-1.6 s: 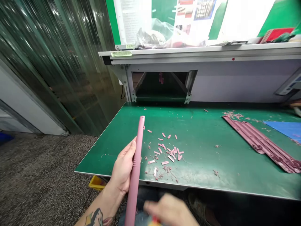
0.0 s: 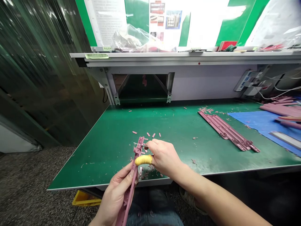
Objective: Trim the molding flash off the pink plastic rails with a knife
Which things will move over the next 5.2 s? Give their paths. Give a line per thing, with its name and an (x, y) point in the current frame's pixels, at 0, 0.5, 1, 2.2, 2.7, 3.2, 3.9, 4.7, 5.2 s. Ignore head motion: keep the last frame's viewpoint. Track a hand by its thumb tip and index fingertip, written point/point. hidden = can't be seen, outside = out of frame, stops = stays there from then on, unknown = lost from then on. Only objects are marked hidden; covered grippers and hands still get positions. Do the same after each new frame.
pink plastic rail: (132, 182) (120, 179) (135, 168) (96, 160) (86, 164) (101, 161) (95, 160) (124, 186) (100, 157)
red-handled knife: (149, 148) outside (150, 146) (145, 203) (148, 188) (158, 185) (159, 175) (159, 172) (158, 186)
left hand: (135, 169)/(137, 159) (124, 144)/(125, 138) (134, 166)/(138, 157) (90, 149)/(94, 136) (92, 178)/(100, 168) unknown
right hand: (138, 156)/(150, 153) outside (140, 145)/(137, 151) (134, 206)/(128, 200) (136, 188)/(132, 191) (137, 187)/(139, 191) (142, 182)/(152, 185) (146, 176)/(154, 181) (142, 207)/(146, 194)

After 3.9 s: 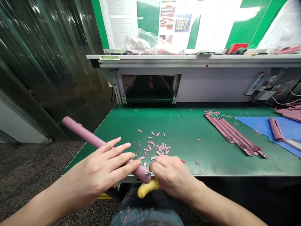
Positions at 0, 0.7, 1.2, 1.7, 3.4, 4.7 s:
pink plastic rail: (107, 149) (131, 175) (112, 147) (121, 161) (105, 220) hidden
red-handled knife: (162, 169) (162, 166) (162, 177) (167, 182) hidden (212, 142)
left hand: (119, 173)/(143, 165) (128, 184)/(138, 162) (120, 172)/(142, 171) (126, 147)/(128, 152) (101, 183)/(110, 172) (148, 135)/(144, 126)
right hand: (147, 174)/(156, 178) (150, 168)/(157, 174) (147, 193)/(150, 185) (156, 187)/(154, 186) unknown

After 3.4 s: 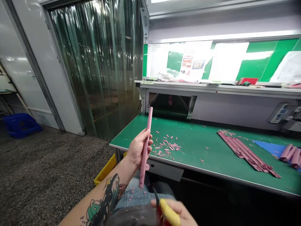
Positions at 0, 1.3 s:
left hand: (148, 130)/(150, 130) (164, 135)/(161, 129)

